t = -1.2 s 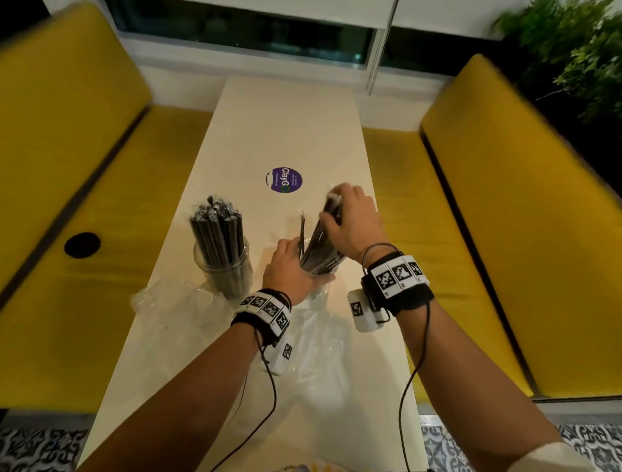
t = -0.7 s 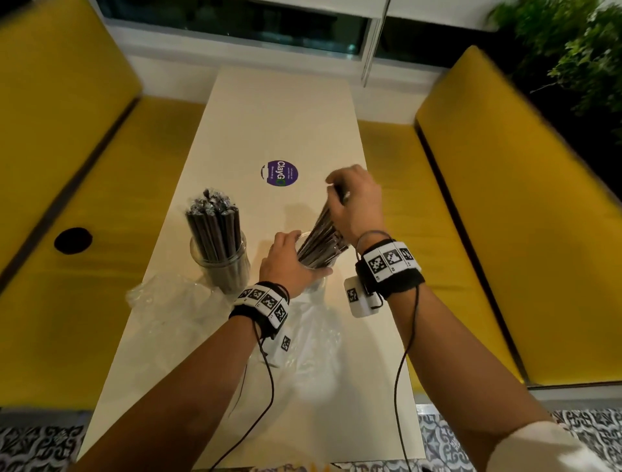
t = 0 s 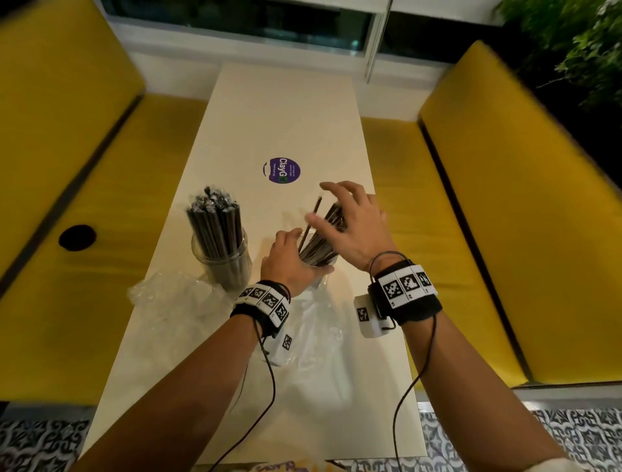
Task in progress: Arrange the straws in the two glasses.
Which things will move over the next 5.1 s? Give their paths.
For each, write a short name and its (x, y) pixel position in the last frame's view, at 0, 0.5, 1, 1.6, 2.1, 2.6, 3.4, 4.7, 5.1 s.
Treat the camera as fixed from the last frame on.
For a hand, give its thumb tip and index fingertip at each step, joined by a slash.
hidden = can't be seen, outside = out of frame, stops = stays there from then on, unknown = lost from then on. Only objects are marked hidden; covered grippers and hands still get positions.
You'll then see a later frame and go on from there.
bunch of wrapped black straws: (217, 229) (217, 229) (217, 229) (217, 229) (209, 199) (214, 227) (219, 227) (219, 238) (221, 232)
left hand: (333, 266)/(301, 232) (332, 266)/(300, 234) (333, 266)/(300, 230) (327, 260)/(293, 219) (229, 219)/(232, 202) (248, 256)/(202, 212) (248, 254)/(207, 217) (242, 257)/(210, 223) (234, 261)/(210, 222)
right hand: (310, 215)/(323, 187) (297, 225)/(315, 177) (326, 207)/(325, 206) (331, 206)/(326, 191) (326, 205)/(322, 194) (213, 230)/(200, 205) (201, 199)/(219, 182) (193, 211)/(191, 209) (205, 226)/(213, 202)

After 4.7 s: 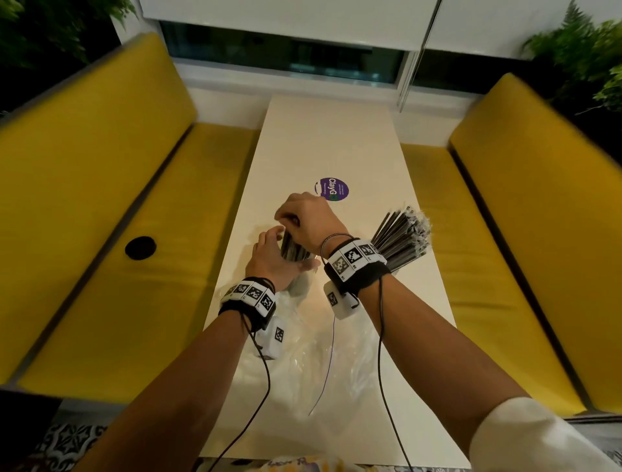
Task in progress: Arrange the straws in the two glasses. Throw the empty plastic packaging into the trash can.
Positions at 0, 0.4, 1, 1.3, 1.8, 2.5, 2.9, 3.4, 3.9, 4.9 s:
bunch of wrapped black straws: (294, 245) (296, 241) (295, 228) (294, 240) (300, 239) stops
clear plastic packaging: (316, 355) (316, 355) (316, 355) (316, 355) (316, 355) (304, 343) (303, 317) (305, 333) (286, 302) (267, 325)
left hand: (319, 262)/(284, 233) (306, 268)/(284, 231) (310, 264)/(284, 232) (305, 266)/(283, 229) (316, 271)/(268, 215) (288, 327)/(281, 323) (336, 346)/(335, 327) (341, 367)/(338, 342) (281, 310)/(301, 307) (298, 353)/(284, 339)
right hand: (282, 219)/(278, 217) (291, 232)/(296, 212) (275, 229)/(286, 191) (301, 214)/(300, 204) (310, 199)/(309, 187) (331, 359)/(333, 324) (335, 330)/(332, 326) (336, 346)/(329, 328) (292, 343)/(302, 324) (299, 371)/(304, 378)

